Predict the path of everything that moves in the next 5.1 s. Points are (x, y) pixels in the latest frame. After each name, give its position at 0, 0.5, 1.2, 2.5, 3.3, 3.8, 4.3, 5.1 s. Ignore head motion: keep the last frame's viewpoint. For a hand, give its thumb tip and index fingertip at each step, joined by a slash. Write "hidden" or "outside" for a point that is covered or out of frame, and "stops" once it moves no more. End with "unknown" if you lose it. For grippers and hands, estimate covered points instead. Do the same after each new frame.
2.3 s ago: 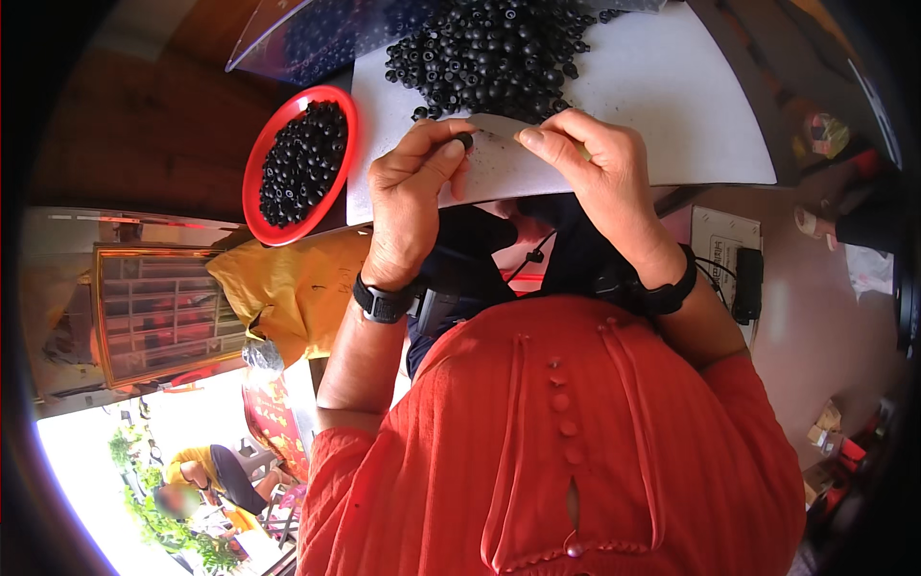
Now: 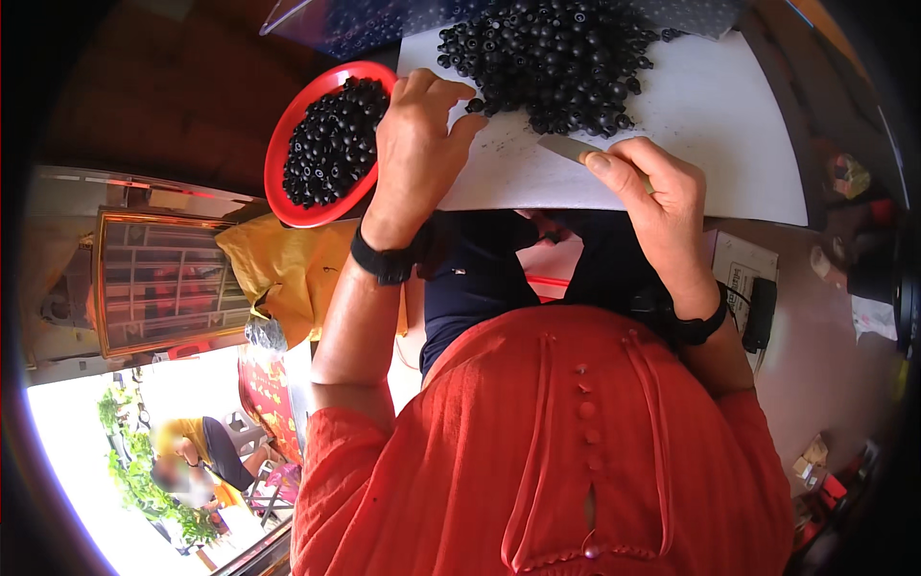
small knife: (587, 154) (579, 156) (579, 151) (578, 153) (590, 157) (638, 122) (610, 134) (613, 132)
black plastic bead: (475, 105) (479, 101) (500, 150) (530, 150) (419, 137) hidden hidden hidden
black plastic bead: hidden hidden hidden hidden hidden hidden (549, 138) (579, 153)
left hand: (468, 120)/(464, 97) (463, 107)/(469, 95) (496, 159)/(502, 143) (519, 145)/(543, 126) (416, 149)/(427, 122) (492, 148)/(493, 130) (525, 147)/(530, 129) (568, 163)/(580, 143)
right hand: (592, 156)/(611, 171) (589, 158)/(610, 176) (589, 154)/(611, 175) (583, 157)/(612, 178) (599, 157)/(619, 174) (644, 135)/(636, 143) (625, 144)/(625, 157) (625, 139)/(624, 153)

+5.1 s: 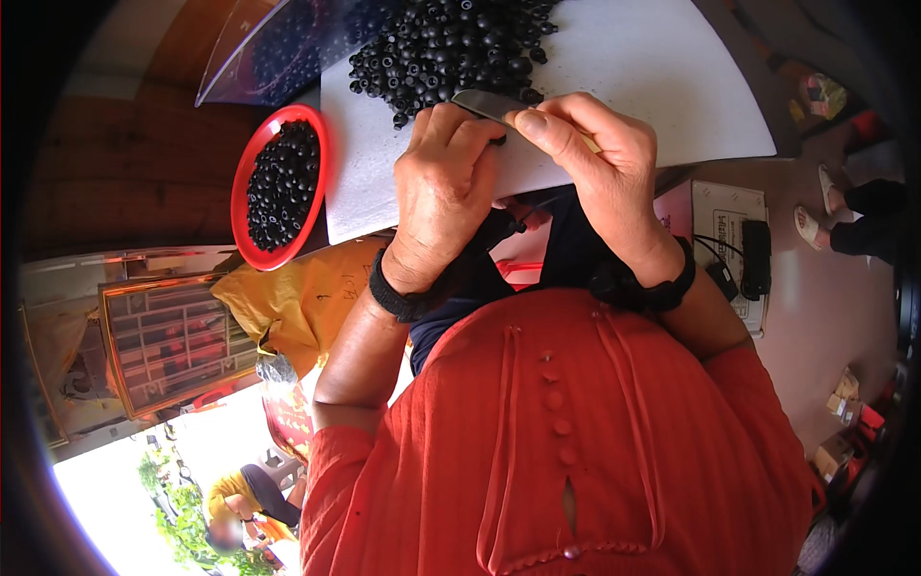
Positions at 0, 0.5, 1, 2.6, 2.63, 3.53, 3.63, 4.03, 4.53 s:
small knife: (511, 112) (510, 113) (516, 113) (484, 135) (485, 135) (498, 133) (494, 133) (504, 113) (495, 118)
black plastic bead: (498, 140) (482, 138) (467, 137) (439, 143) (440, 142) (310, 163) hidden hidden hidden
left hand: (488, 153)/(493, 131) (491, 140)/(496, 122) (463, 152)/(467, 134) (423, 147)/(443, 119) (423, 147)/(442, 120) (308, 173)/(307, 150) (274, 192)/(269, 170) (433, 143)/(429, 121) (445, 142)/(443, 128)
right hand: (521, 115)/(532, 129) (523, 117)/(535, 131) (522, 121)/(536, 131) (491, 138)/(530, 153) (491, 139)/(530, 153) (504, 134)/(534, 146) (499, 135)/(529, 147) (511, 119)/(532, 132) (505, 122)/(523, 131)

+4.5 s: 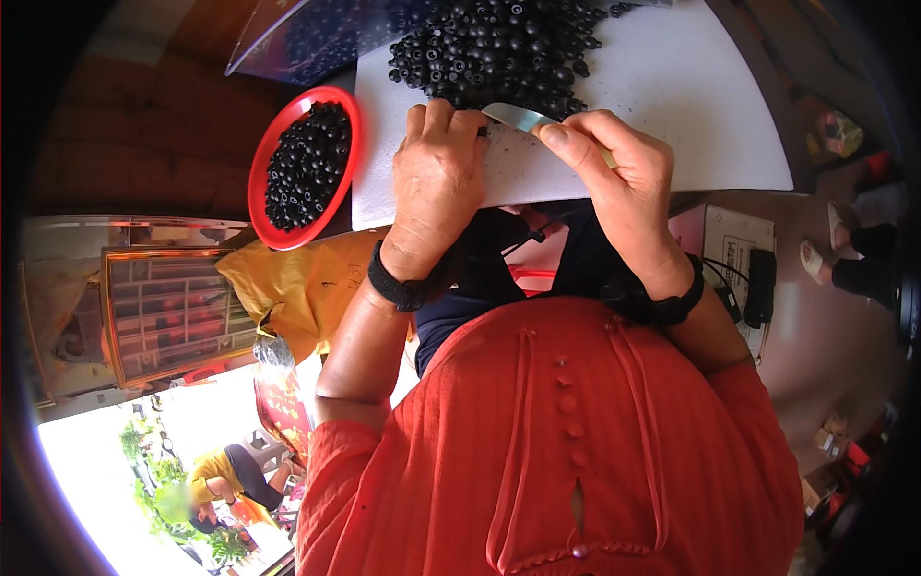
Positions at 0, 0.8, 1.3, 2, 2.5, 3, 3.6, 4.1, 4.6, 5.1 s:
small knife: (535, 124) (519, 139) (517, 140) (517, 144) (519, 136) (531, 126) (531, 126) (527, 125) (525, 136) (522, 144)
black plastic bead: (482, 131) (456, 142) (462, 148) (463, 150) (452, 151) hidden hidden hidden hidden hidden
black plastic bead: hidden hidden hidden hidden hidden hidden (443, 114) (447, 112) (452, 135) (477, 147)
left hand: (477, 141)/(477, 127) (450, 149)/(462, 127) (461, 155)/(470, 125) (462, 154)/(474, 128) (450, 158)/(462, 134) (332, 159)/(324, 137) (438, 119)/(439, 116) (442, 117)/(439, 103) (457, 147)/(459, 129) (463, 148)/(481, 124)
right hand: (545, 130)/(560, 140) (528, 143)/(548, 153) (525, 144)/(547, 156) (525, 147)/(555, 163) (527, 140)/(550, 155) (540, 132)/(559, 148) (539, 130)/(559, 146) (535, 128)/(554, 142) (535, 136)/(553, 149) (531, 148)/(550, 159)

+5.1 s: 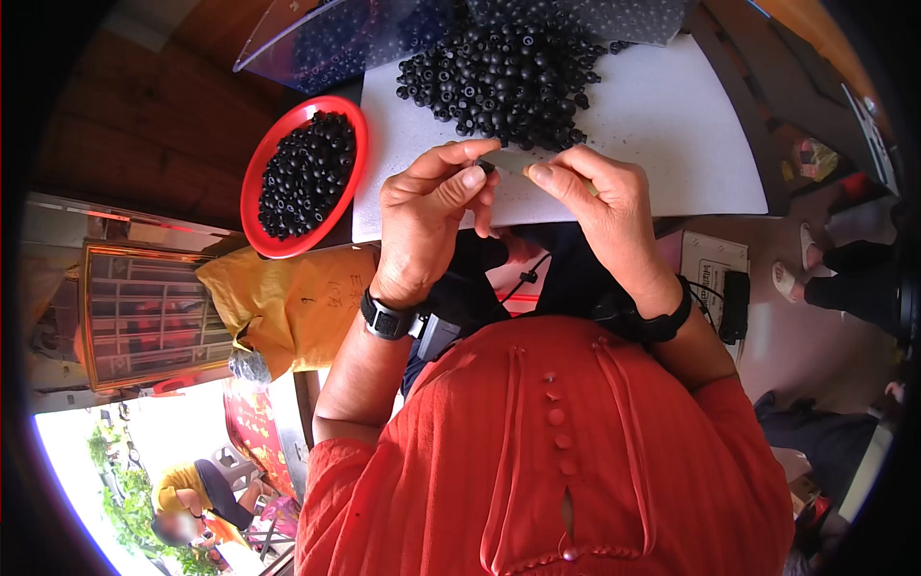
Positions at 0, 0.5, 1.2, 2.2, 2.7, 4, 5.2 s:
small knife: (527, 167) (528, 164) (527, 170) (571, 139) (566, 146) (559, 154) (546, 168)
left hand: (473, 167)/(489, 145) (465, 165)/(488, 143) (465, 165)/(490, 146) (486, 154)/(493, 93) (500, 168)/(503, 125) (432, 189)/(436, 176) (435, 184)/(441, 167)
right hand: (536, 171)/(550, 182) (538, 168)/(552, 180) (533, 174)/(555, 185) (580, 148)/(574, 164) (575, 154)/(571, 170) (570, 160)/(576, 178) (553, 169)/(563, 183)

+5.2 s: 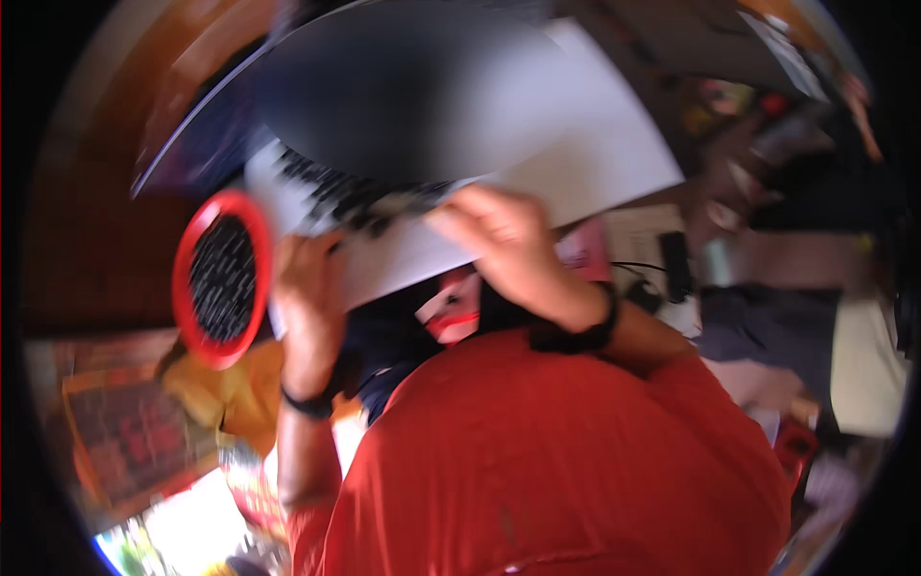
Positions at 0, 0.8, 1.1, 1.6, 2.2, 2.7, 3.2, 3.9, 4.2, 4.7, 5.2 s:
small knife: (429, 215) (409, 222) (399, 230) (395, 230) (392, 240) (395, 230) (412, 223) (419, 193) (413, 200) (407, 208) (405, 214)
black plastic bead: (334, 248) hidden hidden hidden (351, 243) (353, 245) hidden hidden hidden hidden hidden
black plastic bead: hidden hidden hidden hidden hidden hidden hidden (377, 229) (368, 241) (357, 236) (346, 240)
left hand: (335, 258)/(335, 241) (327, 273)/(330, 256) (337, 248)/(345, 218) (343, 250)/(355, 218) (347, 247)/(358, 223) (346, 248)/(357, 221) (239, 291)/(231, 270) (371, 242)/(371, 225) (361, 251)/(356, 238) (357, 246)/(352, 236) (343, 253)/(339, 241)
right hand: (434, 215)/(451, 223) (414, 227)/(437, 227) (400, 231)/(429, 231) (399, 228)/(436, 235) (398, 237)/(440, 239) (403, 232)/(436, 234) (416, 226)/(437, 227) (425, 200)/(437, 206) (421, 204)/(433, 206) (419, 212)/(431, 209) (414, 217)/(433, 216)

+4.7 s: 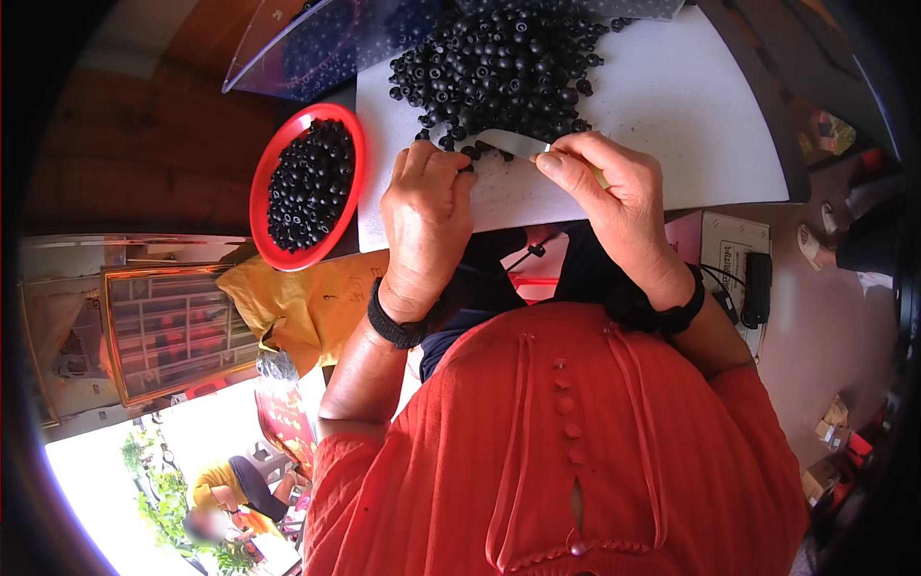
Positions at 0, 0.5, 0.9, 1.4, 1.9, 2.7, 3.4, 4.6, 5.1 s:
small knife: (530, 150) (526, 156) (524, 157) (531, 161) (525, 171) (526, 166) (522, 180) (573, 143) (563, 148)
black plastic bead: (466, 168) (453, 170) (467, 174) (470, 171) (482, 172) (476, 167) (485, 165) hidden hidden
left hand: (464, 179)/(461, 167) (446, 182)/(445, 170) (466, 184)/(463, 173) (468, 181)/(471, 160) (468, 169)/(487, 148) (467, 170)/(487, 138) (477, 172)/(491, 146) (505, 161)/(497, 148) (492, 167)/(500, 155)
right hand: (543, 156)/(553, 158) (536, 160)/(554, 165) (535, 163)/(552, 166) (542, 170)/(558, 177) (536, 173)/(555, 180) (535, 170)/(560, 179) (536, 178)/(559, 181) (580, 150)/(594, 168) (572, 151)/(590, 167)

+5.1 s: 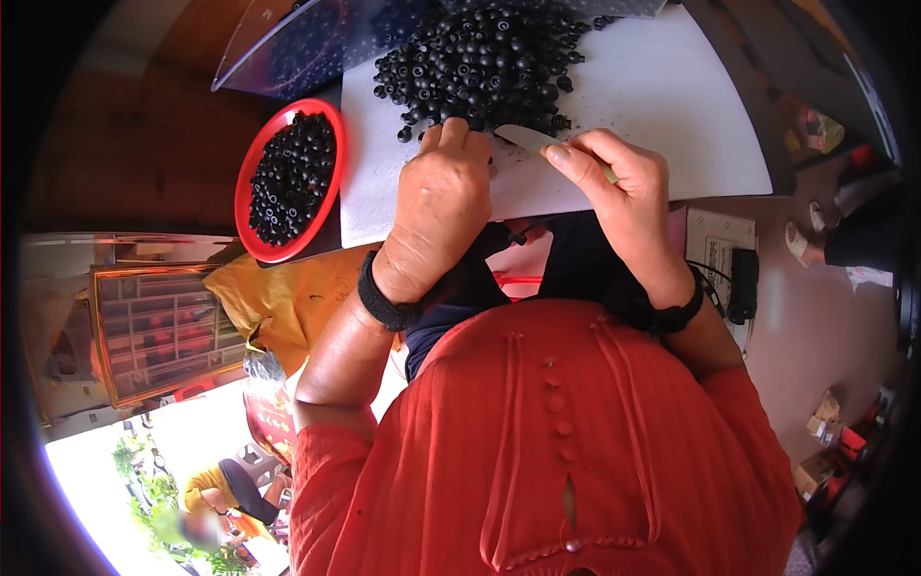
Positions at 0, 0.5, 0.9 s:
small knife: (543, 144) (500, 165) (500, 161)
black plastic bead: (489, 160) (464, 174) (456, 170)
left hand: (474, 164)/(482, 152) (446, 175)/(460, 156) (441, 172)/(458, 147)
right hand: (552, 146)/(570, 162) (508, 167)/(527, 177) (510, 166)/(528, 175)

